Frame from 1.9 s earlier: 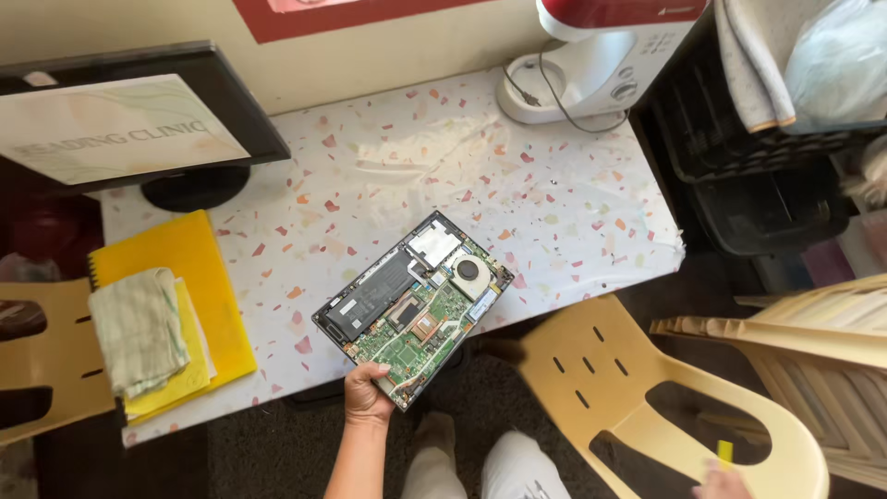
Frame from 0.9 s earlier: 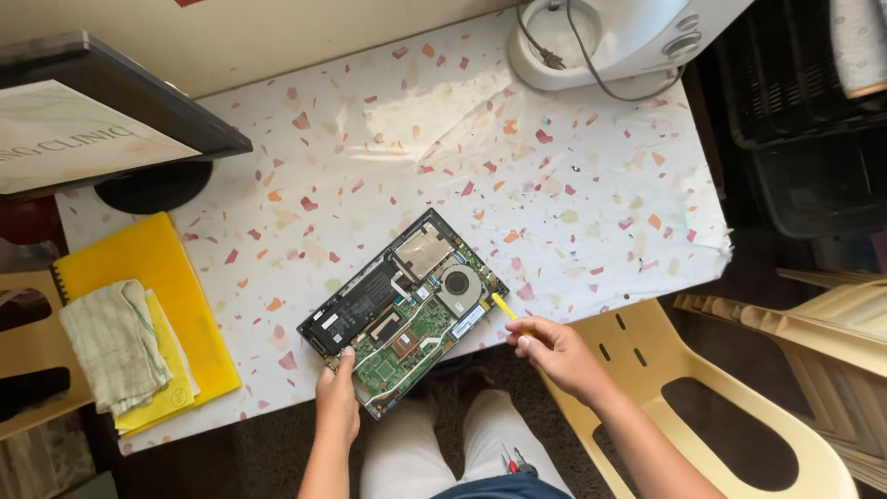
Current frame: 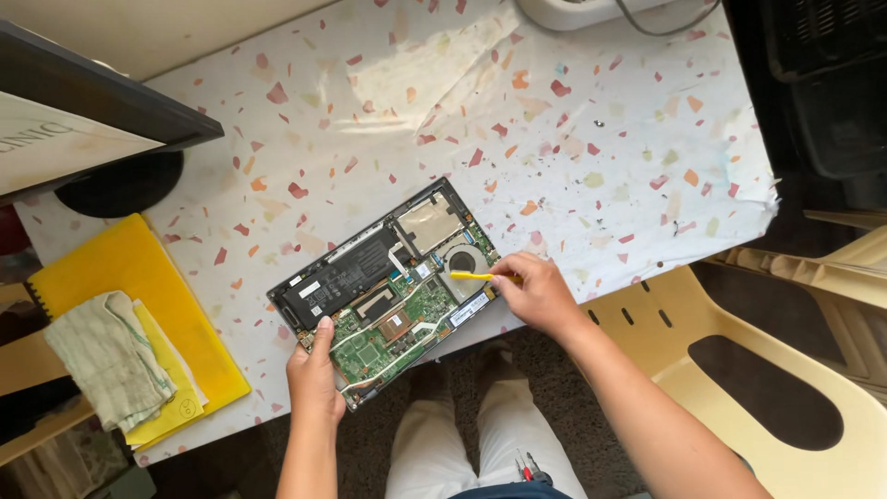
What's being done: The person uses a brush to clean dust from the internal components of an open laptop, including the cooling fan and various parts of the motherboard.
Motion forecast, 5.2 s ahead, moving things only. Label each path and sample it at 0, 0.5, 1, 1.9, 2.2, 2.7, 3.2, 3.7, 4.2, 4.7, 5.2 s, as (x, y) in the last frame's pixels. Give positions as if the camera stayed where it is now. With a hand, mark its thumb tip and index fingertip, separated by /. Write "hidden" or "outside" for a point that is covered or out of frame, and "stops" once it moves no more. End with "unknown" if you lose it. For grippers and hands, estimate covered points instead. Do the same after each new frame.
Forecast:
open laptop with exposed motherboard: (388, 292) (391, 292) (398, 290) (400, 307) stops
small yellow brush: (481, 276) (487, 269) (489, 268) (494, 263) (509, 253) (506, 253) (522, 246) (509, 246) (504, 254) (504, 254) (511, 258)
left hand: (326, 320)/(328, 329) (331, 321)/(332, 329) (338, 323)/(344, 335) (362, 342)/(347, 360) (363, 340)/(354, 339) (372, 342)/(358, 333) (374, 341)/(362, 335) (372, 338)/(360, 332) (369, 340)/(360, 335) (366, 336)/(356, 356) (367, 339)/(359, 347)
right hand: (494, 281)/(489, 279) (497, 276)/(497, 281) (500, 277)/(493, 272) (508, 277)/(494, 270) (523, 266)/(512, 259) (518, 263)/(512, 254) (535, 259)/(527, 247) (520, 257)/(510, 249) (518, 262)/(510, 254) (518, 264)/(513, 254) (522, 271)/(512, 262)

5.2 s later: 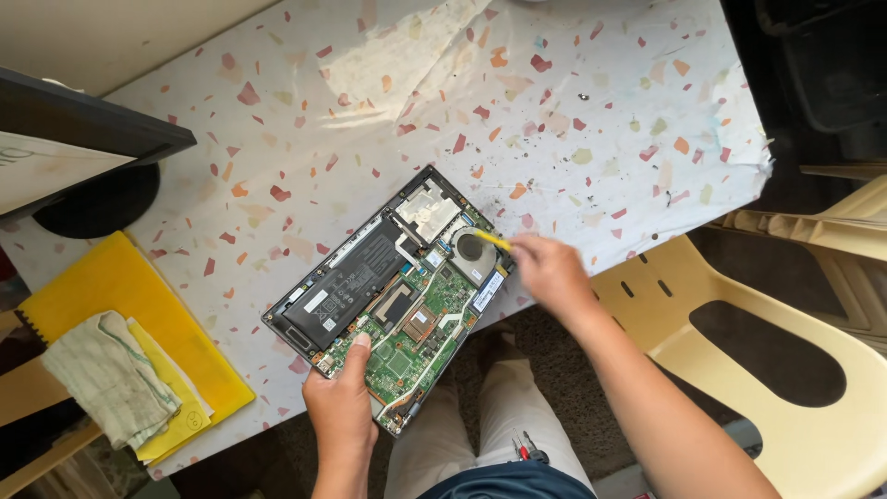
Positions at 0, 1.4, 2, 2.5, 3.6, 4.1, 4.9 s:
left hand: (361, 338)/(353, 346) (360, 339)/(350, 335) (358, 338)/(348, 340) (356, 338)/(347, 345) (357, 334)/(346, 354) (357, 334)/(325, 374) (355, 335)/(344, 338)
right hand: (512, 255)/(502, 246) (507, 261)/(494, 263) (523, 250)/(511, 245) (518, 259)/(505, 262) (505, 248)/(497, 241) (503, 248)/(493, 238) (502, 252)/(494, 245)

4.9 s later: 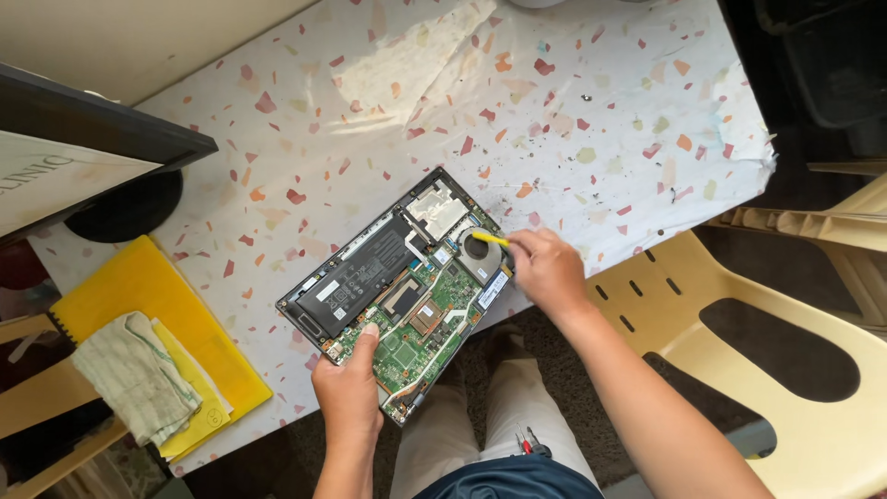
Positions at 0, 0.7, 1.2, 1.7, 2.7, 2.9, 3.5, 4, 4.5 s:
open laptop with exposed motherboard: (401, 295) (402, 293) (401, 293) (403, 281) (412, 268) stops
small yellow brush: (498, 240) (492, 248) (488, 255) (489, 257) (495, 262) (491, 268) (477, 261) (480, 258) (486, 255)
left hand: (371, 329)/(360, 332) (372, 327)/(340, 366) (368, 326)/(351, 355) (363, 323)/(350, 329) (459, 244)/(449, 234) (468, 242)/(454, 228) (465, 245)/(451, 228) (462, 251)/(449, 225) (462, 256)/(449, 225)
right hand: (512, 248)/(503, 242) (506, 255)/(493, 255) (502, 266)/(491, 268) (500, 264)/(492, 264) (512, 268)/(499, 261) (505, 271)/(494, 266) (497, 263)/(484, 265) (501, 259)/(493, 259) (505, 259)/(496, 258)

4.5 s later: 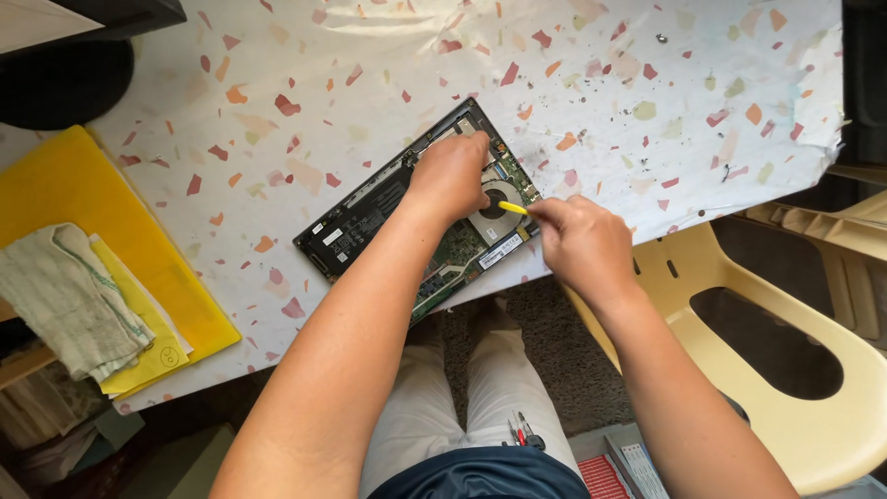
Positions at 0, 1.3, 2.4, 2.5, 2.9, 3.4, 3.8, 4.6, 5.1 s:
small yellow brush: (520, 209) (503, 222) (518, 208) (528, 193) (519, 209) (515, 199) (525, 188) (516, 205) (513, 208)
right hand: (544, 217)/(531, 214) (528, 227)/(513, 226) (543, 209)/(530, 206) (550, 207)/(540, 198) (538, 220)/(529, 215) (531, 210)/(523, 203) (542, 198)/(537, 193) (533, 215)/(525, 210) (529, 218)/(522, 212)

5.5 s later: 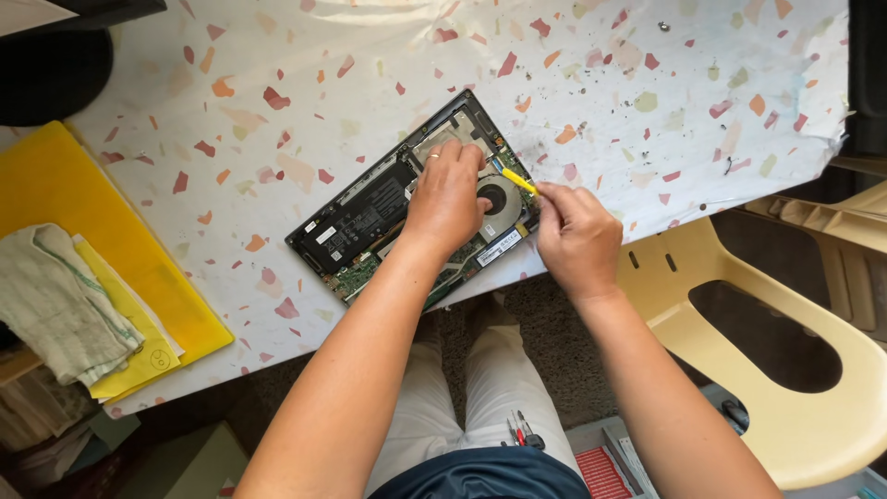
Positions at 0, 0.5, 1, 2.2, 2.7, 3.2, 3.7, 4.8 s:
small yellow brush: (524, 184) (513, 199) (517, 190) (515, 192) (521, 187) (526, 184) (512, 195) (511, 195)
right hand: (543, 195)/(534, 189) (530, 209)/(523, 205) (536, 199)/(528, 196) (535, 199)/(527, 197) (541, 197)/(534, 191) (548, 190)/(539, 190) (531, 202)/(525, 199) (529, 202)/(523, 197)

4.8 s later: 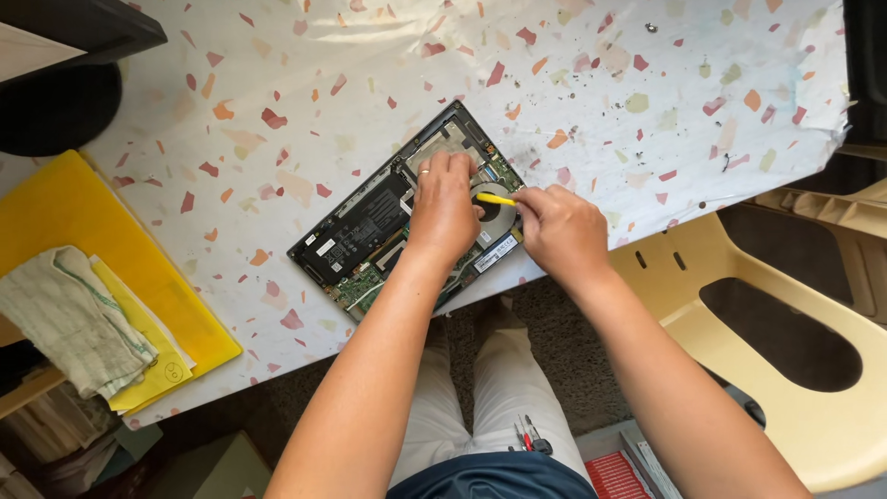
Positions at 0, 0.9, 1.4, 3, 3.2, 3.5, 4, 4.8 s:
open laptop with exposed motherboard: (416, 219) (416, 219) (420, 227) (428, 248) (428, 248) (348, 291) (335, 364) (333, 346)
small yellow brush: (502, 201) (570, 203) (574, 203) (748, 228) (714, 177) (656, 189) (589, 230) (560, 321)
left hand: (482, 215)/(469, 174) (330, 254)/(305, 255) (310, 280)/(324, 286) (244, 246)/(269, 279) (261, 246)/(295, 286) (218, 283)/(249, 314) (130, 343)/(189, 343) (139, 378)/(188, 368)
right hand: (519, 206)/(513, 202) (547, 214)/(559, 203) (558, 218)/(547, 214) (671, 246)/(664, 258) (646, 204)/(662, 217) (681, 234)/(647, 211) (631, 257)/(600, 237) (601, 359)/(584, 331)

